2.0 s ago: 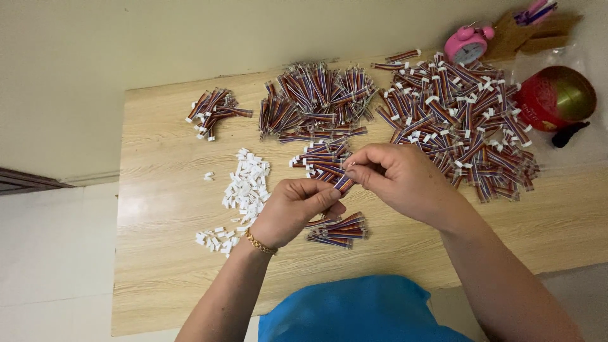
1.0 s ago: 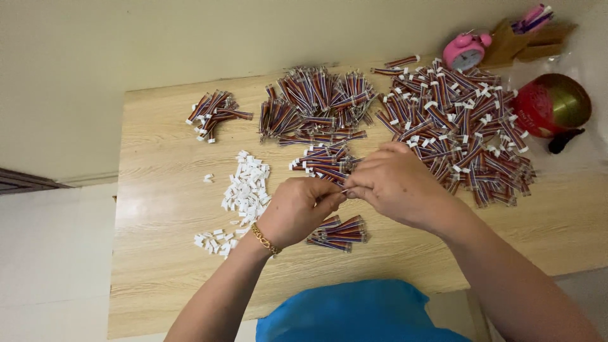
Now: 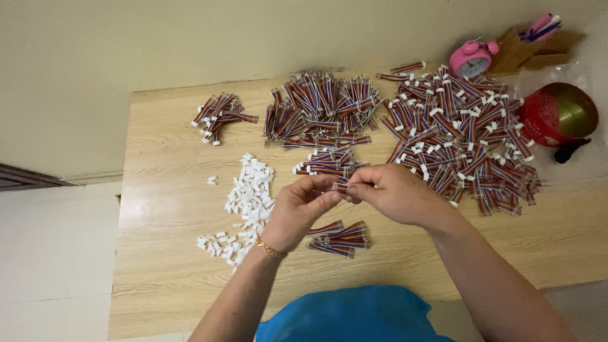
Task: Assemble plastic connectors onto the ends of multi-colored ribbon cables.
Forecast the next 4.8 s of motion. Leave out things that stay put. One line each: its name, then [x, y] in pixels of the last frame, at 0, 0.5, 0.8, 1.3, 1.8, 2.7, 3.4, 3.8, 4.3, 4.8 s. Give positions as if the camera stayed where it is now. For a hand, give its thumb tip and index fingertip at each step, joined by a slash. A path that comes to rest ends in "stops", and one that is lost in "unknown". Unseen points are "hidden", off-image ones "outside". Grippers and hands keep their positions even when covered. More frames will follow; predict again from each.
white plastic connector: [212, 181] [212, 181] [212, 181] [212, 181] [212, 181] hidden hidden [326, 186] [324, 190] [329, 188]
left hand: [339, 197]/[336, 182] [342, 187]/[343, 179] [342, 185]/[345, 177] [340, 185]/[344, 179] [329, 175]/[341, 177] [220, 182]/[219, 173] [246, 187]/[241, 184] [319, 183]/[324, 178] [319, 184]/[325, 178] [330, 190]/[331, 186]
right hand: [355, 188]/[350, 199] [348, 185]/[344, 196] [348, 187]/[343, 194] [348, 188]/[344, 194] [348, 186]/[346, 191] [351, 201]/[348, 210] [346, 188]/[343, 192] [348, 197]/[349, 205] [348, 187]/[345, 192] [346, 192]/[342, 195]

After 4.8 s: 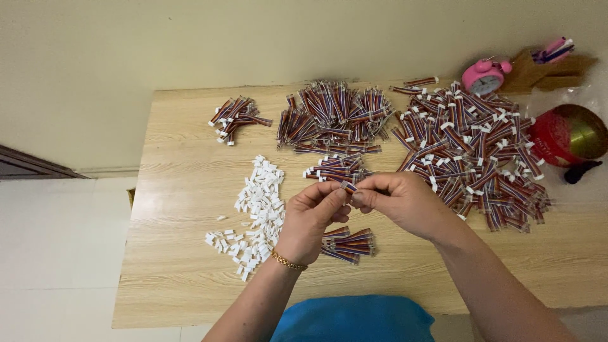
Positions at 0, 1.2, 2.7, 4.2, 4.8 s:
right hand: [358, 195]/[353, 198] [364, 203]/[365, 211] [367, 206]/[370, 214] [367, 202]/[372, 213] [368, 203]/[376, 216]

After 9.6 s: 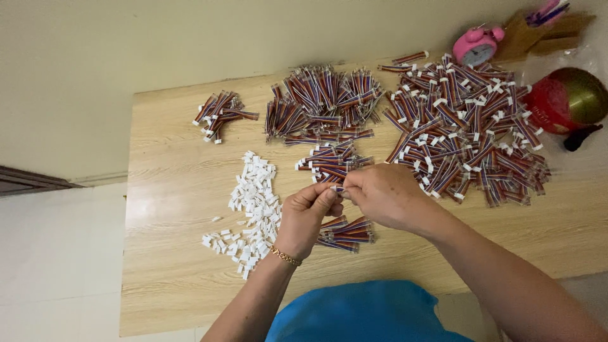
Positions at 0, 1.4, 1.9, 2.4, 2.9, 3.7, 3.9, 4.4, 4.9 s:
multi-colored ribbon cable: [344, 191] [323, 176] hidden hidden hidden hidden hidden hidden hidden
multi-colored ribbon cable: hidden [342, 199] [330, 183] [338, 187] [341, 189] [344, 192] [345, 196] [345, 197] [345, 177]
left hand: [331, 192]/[337, 185] [333, 212]/[329, 184] [337, 194]/[343, 197] [337, 189]/[343, 192] [342, 201]/[344, 203] [337, 201]/[340, 203] [340, 204]/[344, 204] [341, 205]/[343, 204] [332, 185]/[333, 177]
right hand: [353, 193]/[362, 203] [337, 194]/[341, 190] [337, 183]/[336, 186] [348, 184]/[346, 183] [350, 183]/[345, 181] [351, 187]/[348, 187] [353, 194]/[354, 197] [347, 197]/[350, 199] [351, 185]/[347, 189]

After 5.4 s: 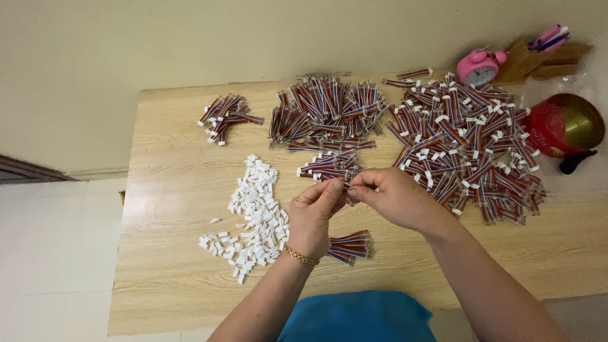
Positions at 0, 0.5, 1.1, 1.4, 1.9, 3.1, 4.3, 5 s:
multi-colored ribbon cable: [349, 187] [339, 194] [344, 200] [349, 193] [352, 195] stops
white plastic connector: [215, 220] [215, 220] [241, 202] [255, 191] [330, 194] [336, 195] stops
left hand: [340, 183]/[339, 182] [334, 191]/[335, 190] [222, 221]/[218, 217] [257, 197]/[257, 191] [325, 194]/[328, 181] [330, 199]/[336, 185] [333, 200]/[334, 185] [338, 203]/[338, 185]
right hand: [353, 193]/[350, 200] [342, 198]/[337, 203] [348, 206]/[345, 211] [353, 197]/[350, 201] [358, 202]/[358, 210] [362, 202]/[367, 213] [361, 205]/[364, 214] [366, 205]/[362, 213]

